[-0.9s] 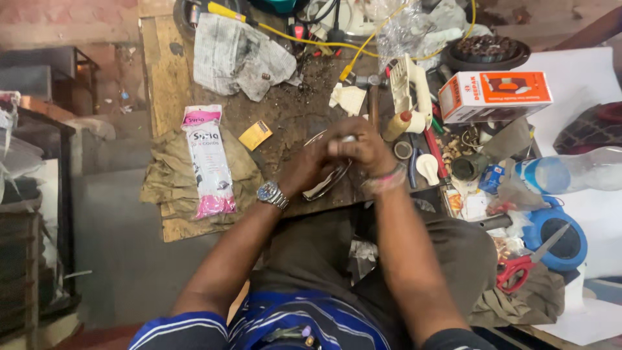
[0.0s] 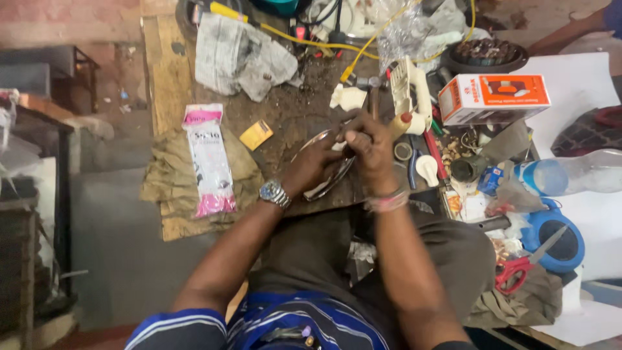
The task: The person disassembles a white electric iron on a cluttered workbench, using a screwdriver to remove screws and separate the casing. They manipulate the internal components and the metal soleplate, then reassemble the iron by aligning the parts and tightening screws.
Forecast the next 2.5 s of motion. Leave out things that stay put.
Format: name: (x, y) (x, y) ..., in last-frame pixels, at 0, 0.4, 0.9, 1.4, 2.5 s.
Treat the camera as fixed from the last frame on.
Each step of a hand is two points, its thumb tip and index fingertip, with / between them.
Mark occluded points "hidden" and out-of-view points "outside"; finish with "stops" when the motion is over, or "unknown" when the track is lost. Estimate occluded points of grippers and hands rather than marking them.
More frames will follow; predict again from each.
left hand: (339, 165)/(348, 152) (340, 164)/(347, 154) (337, 162)/(340, 154) (344, 155)/(346, 134) (341, 158)/(349, 146)
right hand: (349, 134)/(342, 136) (368, 132)/(361, 122) (351, 123)/(337, 126) (345, 158)/(332, 158) (351, 143)/(340, 147)

